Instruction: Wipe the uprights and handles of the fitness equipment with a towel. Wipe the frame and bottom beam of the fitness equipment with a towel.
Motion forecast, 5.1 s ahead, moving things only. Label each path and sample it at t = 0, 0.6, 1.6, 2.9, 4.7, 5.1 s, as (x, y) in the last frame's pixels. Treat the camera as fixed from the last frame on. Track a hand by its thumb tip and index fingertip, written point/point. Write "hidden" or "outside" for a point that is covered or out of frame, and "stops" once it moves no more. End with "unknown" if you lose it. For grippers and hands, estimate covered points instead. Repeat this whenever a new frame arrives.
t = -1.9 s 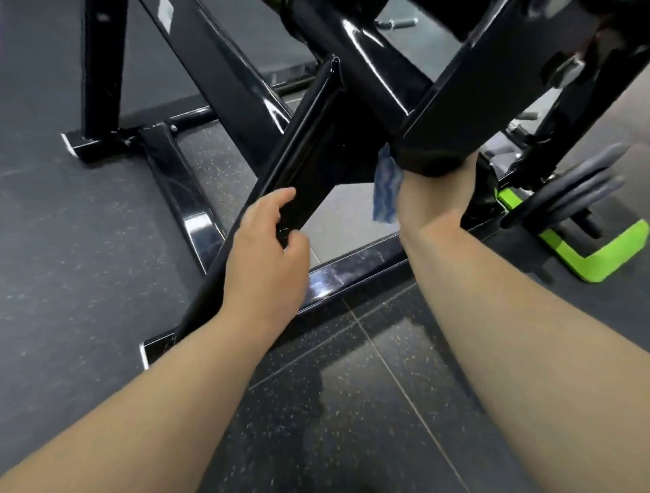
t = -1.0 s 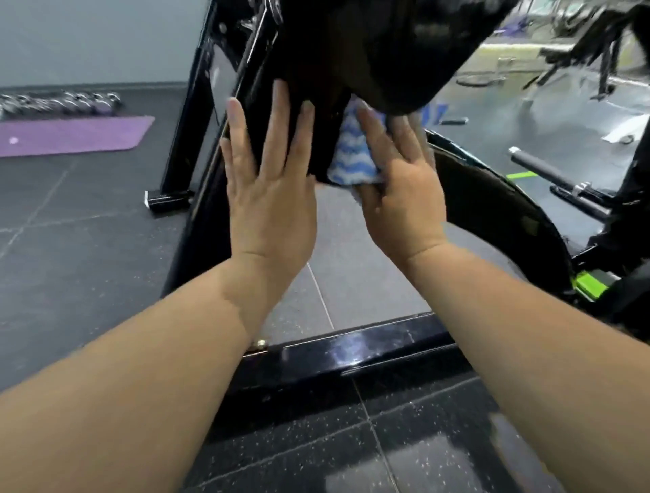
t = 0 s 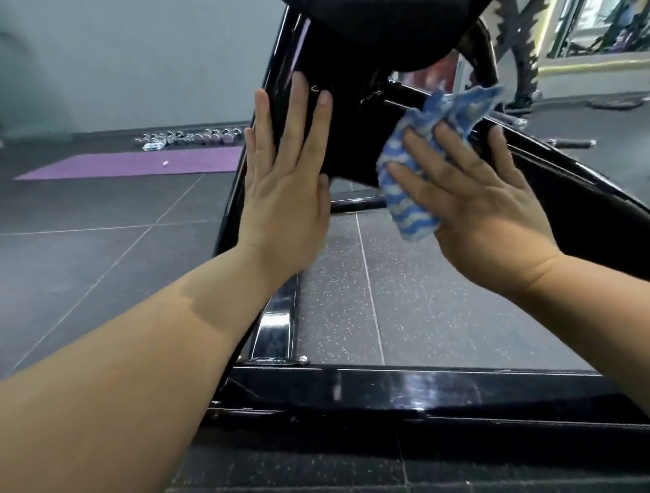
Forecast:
blue and white striped towel: (427, 158) (419, 166) (410, 150) (458, 156) (451, 157) (471, 150)
left hand: (310, 176)/(313, 90) (290, 180)/(312, 90) (330, 193)/(312, 93) (359, 205)/(381, 108) (384, 184)/(377, 129) (411, 170)/(387, 155)
right hand: (449, 205)/(397, 154) (429, 212)/(378, 161) (397, 121)/(433, 82) (447, 151)/(437, 157) (438, 150)/(437, 149) unknown

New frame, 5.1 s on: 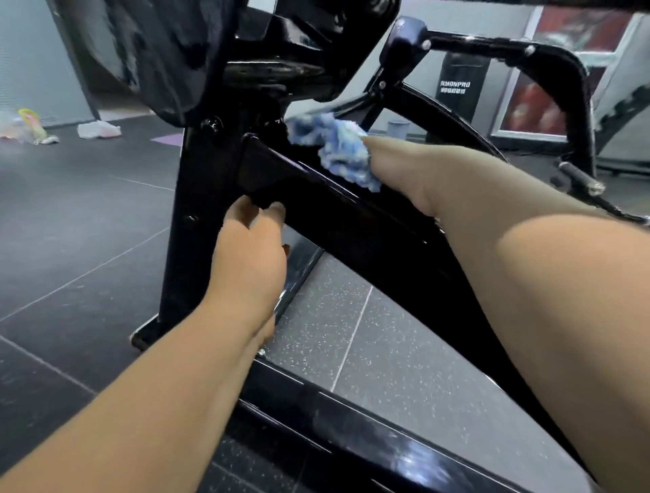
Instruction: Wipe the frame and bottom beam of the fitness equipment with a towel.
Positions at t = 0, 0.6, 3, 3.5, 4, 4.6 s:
blue and white striped towel: (341, 201) (381, 199) hidden outside (506, 356) (616, 358)
left hand: (277, 205)/(268, 187) (309, 229)/(288, 192) unknown

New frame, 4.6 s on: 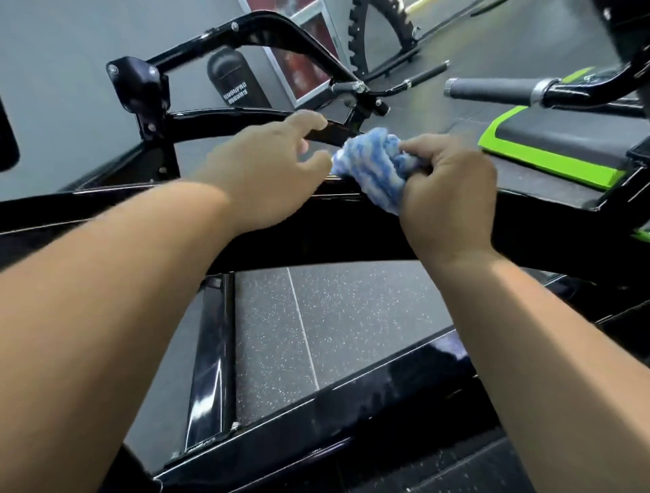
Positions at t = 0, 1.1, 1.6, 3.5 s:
blue and white striped towel: (376, 168) (351, 169) (373, 162) (569, 231)
left hand: (332, 154)/(335, 121) (292, 157)/(294, 170) (295, 158)/(300, 171) (468, 174)/(451, 175)
right hand: (414, 167)/(390, 163) (377, 149)/(390, 181) (385, 195)/(378, 179) (500, 229)/(519, 201)

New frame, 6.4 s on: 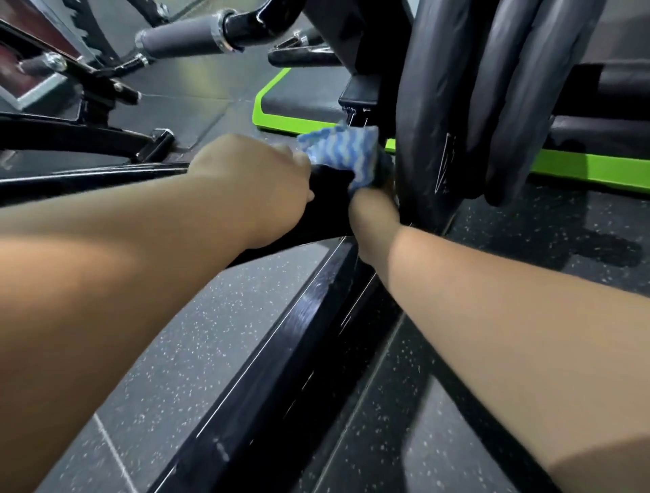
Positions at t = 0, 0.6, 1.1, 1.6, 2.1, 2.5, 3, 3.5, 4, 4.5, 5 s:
blue and white striped towel: (345, 152) (387, 174) (350, 295) (346, 284) (382, 258) (381, 289) (351, 281) (260, 398) outside outside hidden
left hand: (315, 180)/(293, 159) (307, 188)/(309, 178) (329, 265)/(329, 274) (321, 346)/(317, 323) (363, 277)/(358, 254) (345, 351)/(331, 317) (311, 391)/(305, 346) (231, 484)/(234, 461) outside unknown
right hand: (389, 168)/(354, 184) (378, 246)/(372, 247) (368, 278)/(351, 262) (377, 271)/(366, 247) (405, 250)/(400, 229) (402, 277)/(391, 256) (361, 303)/(345, 275) (265, 396)/(252, 385) outside outside unknown

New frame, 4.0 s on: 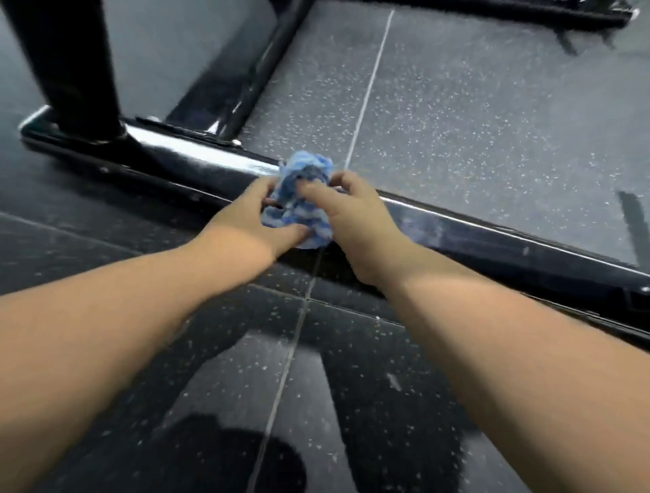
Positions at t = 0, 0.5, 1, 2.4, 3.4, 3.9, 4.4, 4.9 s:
blue and white striped towel: (302, 199) (11, 233) outside (34, 101) (72, 121) (88, 123) (82, 121) (31, 150)
left hand: (316, 231)/(296, 192) outside outside (30, 124)/(37, 110) (59, 100)/(82, 100) (95, 96)/(101, 111) (70, 98)/(89, 111) (27, 138)/(16, 137)
right hand: (292, 191)/(305, 191) (59, 212)/(85, 219) outside (90, 171)/(116, 130) (65, 125)/(139, 129) (74, 134)/(138, 129) (77, 140)/(135, 129) (83, 144)/(105, 137)

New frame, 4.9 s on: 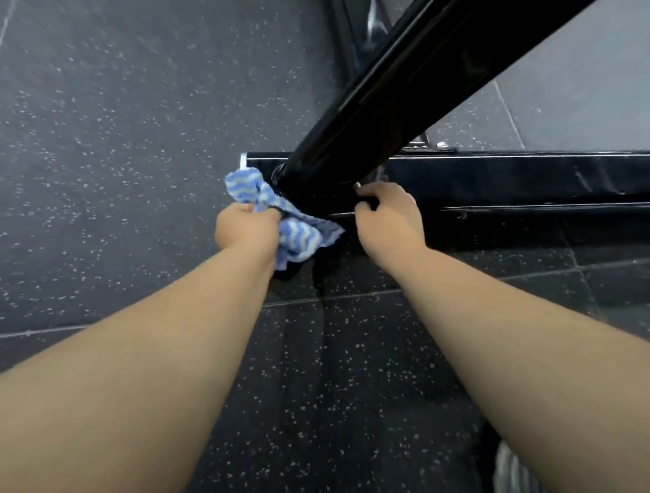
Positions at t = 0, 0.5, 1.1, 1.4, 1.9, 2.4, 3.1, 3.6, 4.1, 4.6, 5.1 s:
blue and white striped towel: (287, 224) (300, 224) (330, 224) (360, 224) (381, 220) (432, 222) (482, 206) (461, 200) (433, 201) (374, 211) (463, 204)
left hand: (272, 213)/(270, 216) (303, 229)/(307, 227) (275, 194)/(287, 157) (274, 208)/(285, 152) (278, 208)/(286, 160) (369, 217)/(370, 177) (422, 219)/(401, 193) (380, 202)/(371, 198) (378, 220)/(377, 221) (328, 218)/(329, 210) (400, 206)/(406, 207)
right hand: (360, 200)/(357, 183) (317, 238)/(320, 230) (387, 194)/(382, 181) (352, 192)/(360, 159) (363, 191)/(358, 159) (428, 195)/(433, 162) (436, 200)/(418, 166) (420, 199)/(402, 162) (393, 203)/(375, 162) (389, 215)/(366, 183) (484, 202)/(468, 171)

